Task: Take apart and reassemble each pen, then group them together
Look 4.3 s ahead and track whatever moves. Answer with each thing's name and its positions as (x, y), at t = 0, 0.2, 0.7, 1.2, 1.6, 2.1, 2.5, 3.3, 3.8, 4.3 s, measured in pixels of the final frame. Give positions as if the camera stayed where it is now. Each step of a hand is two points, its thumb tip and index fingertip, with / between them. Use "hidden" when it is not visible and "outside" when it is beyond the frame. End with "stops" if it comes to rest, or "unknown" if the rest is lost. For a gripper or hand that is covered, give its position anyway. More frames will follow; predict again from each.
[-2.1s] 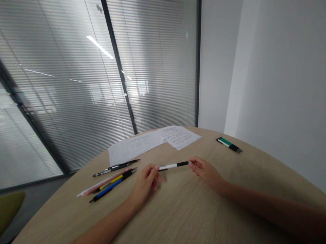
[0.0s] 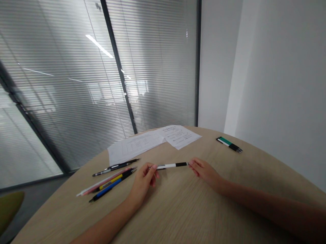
white pen barrel: (169, 165) (168, 165) (164, 163) (160, 162) (156, 160) (156, 158) (159, 160) (181, 182) (183, 185) (183, 186)
black pen grip sleeve: (181, 164) (179, 163) (176, 161) (171, 159) (167, 156) (167, 154) (170, 157) (194, 182) stops
thin ink refill: hidden hidden (186, 160) (185, 157) (185, 154) (187, 153) (190, 151) (186, 154) (182, 163) (177, 166)
metal pen tip cone: (189, 163) (189, 162) (192, 159) (195, 156) (197, 154) (199, 153) (203, 151) (199, 153) (194, 157) (191, 160)
left hand: (158, 165)/(157, 173) (157, 164)/(156, 174) (153, 162)/(153, 171) (150, 161)/(150, 169) (146, 160)/(147, 166) (146, 160)/(147, 167) (148, 160)/(149, 167) (169, 181)/(170, 184) (170, 185)/(172, 189) (165, 173)/(167, 179)
right hand: (190, 162)/(191, 170) (189, 163)/(189, 165) (191, 161)/(190, 160) (194, 158)/(194, 158) (196, 155)/(196, 157) (198, 154)/(198, 156) (201, 153)/(201, 154) (197, 154)/(198, 158) (192, 158)/(194, 162) (189, 161)/(190, 164)

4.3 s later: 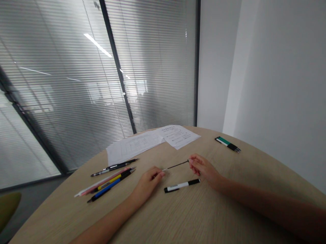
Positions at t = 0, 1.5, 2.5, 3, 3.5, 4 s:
thin ink refill: (176, 165) (172, 164) (172, 167) (175, 169) (173, 166) (167, 165)
metal pen tip cone: (190, 160) (190, 161) (197, 161) hidden hidden hidden
left hand: (164, 173)/(166, 178) (159, 168)/(160, 173) (160, 169)/(160, 174) (162, 171)/(162, 175) (160, 169)/(160, 174) (157, 168)/(158, 172)
right hand: (188, 161)/(189, 163) (189, 162)/(189, 163) (200, 163)/(195, 163) (190, 167)/(188, 168) (192, 164)/(191, 166) (194, 164)/(195, 166)

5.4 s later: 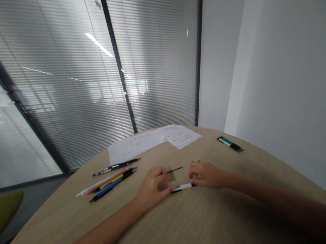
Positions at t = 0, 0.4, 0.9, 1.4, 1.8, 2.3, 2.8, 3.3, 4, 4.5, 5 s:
white pen barrel: (184, 186) (184, 189) (183, 174) (176, 164) (177, 168) (174, 173) (172, 173) (170, 172) (167, 174) (165, 162) (168, 161)
black pen grip sleeve: (194, 184) (197, 184) (200, 165) (201, 147) (203, 154) stops
left hand: (173, 186)/(173, 183) (175, 197)/(174, 193) (170, 180)/(170, 182) (166, 171)/(165, 175) (166, 173)/(165, 175) (164, 172)/(164, 174) (164, 171)/(164, 171) (164, 168)/(165, 166) (162, 165)/(165, 165) (155, 153)/(155, 155) (155, 154)/(156, 157)
right hand: (192, 181)/(192, 181) (195, 190)/(194, 187) (199, 168)/(198, 167) (202, 148)/(199, 149) (205, 152)/(198, 149) (202, 156)/(197, 153) (201, 153)/(197, 149) (200, 150)/(195, 146) (197, 154)/(192, 150) (189, 184)/(181, 180) (186, 194)/(185, 197)

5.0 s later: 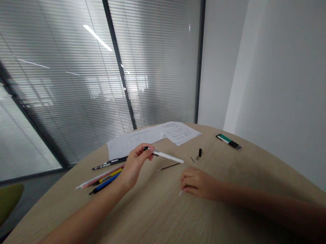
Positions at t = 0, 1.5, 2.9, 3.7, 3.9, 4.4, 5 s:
white pen barrel: (166, 156) (172, 167) (170, 163) (171, 167) (164, 164) (157, 159) (159, 161)
thin ink refill: (170, 166) (170, 166) (170, 166) (177, 173) (176, 173) (180, 179) (180, 178)
left hand: (153, 149)/(154, 152) (163, 170)/(162, 172) (165, 173)/(168, 172) (161, 173)/(163, 170) (155, 169)/(159, 167) (149, 165)/(152, 163) (150, 166)/(153, 164)
right hand: (183, 188)/(182, 192) (191, 162)/(188, 161) (185, 175)/(177, 165) (189, 171)/(184, 171) (187, 171)/(182, 171) (192, 169)/(185, 167) (188, 174)/(190, 178)

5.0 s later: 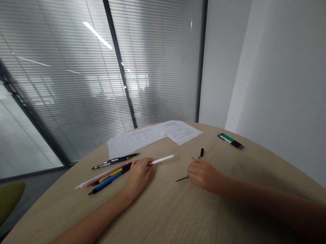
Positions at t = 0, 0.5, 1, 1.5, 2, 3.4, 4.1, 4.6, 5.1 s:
white pen barrel: (160, 160) (162, 162) (168, 167) (165, 160) (162, 159) (171, 167) stops
thin ink refill: (183, 179) (187, 161) (187, 164) (181, 148) (173, 152) hidden hidden hidden hidden
metal pen tip cone: (199, 158) (199, 158) (199, 158) (199, 158) hidden (190, 159) stops
left hand: (151, 166)/(154, 164) (153, 166)/(156, 164) (157, 170)/(161, 169) (158, 168)/(160, 167) (156, 167)/(158, 165) (161, 172)/(163, 171) stops
right hand: (189, 174)/(192, 178) (195, 163)/(195, 166) (194, 163)/(194, 166) (201, 147)/(195, 142) (199, 155)/(198, 154) (191, 160)/(190, 161) (192, 161)/(189, 159) stops

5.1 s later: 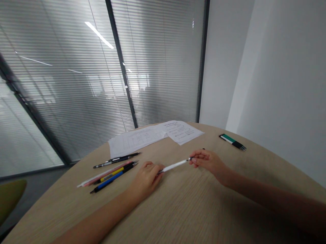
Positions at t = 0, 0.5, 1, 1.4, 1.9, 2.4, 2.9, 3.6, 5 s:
small metal spring: (195, 160) (195, 160) (195, 160) hidden hidden hidden (196, 161) (194, 152) (192, 156)
right hand: (191, 160)/(189, 159) (199, 156)/(198, 157) (200, 159)/(196, 156) (197, 161)/(196, 162) (196, 160)/(196, 163) (196, 162)/(192, 166) (197, 160)/(196, 162) (197, 153)/(196, 153) (192, 159)/(190, 158)

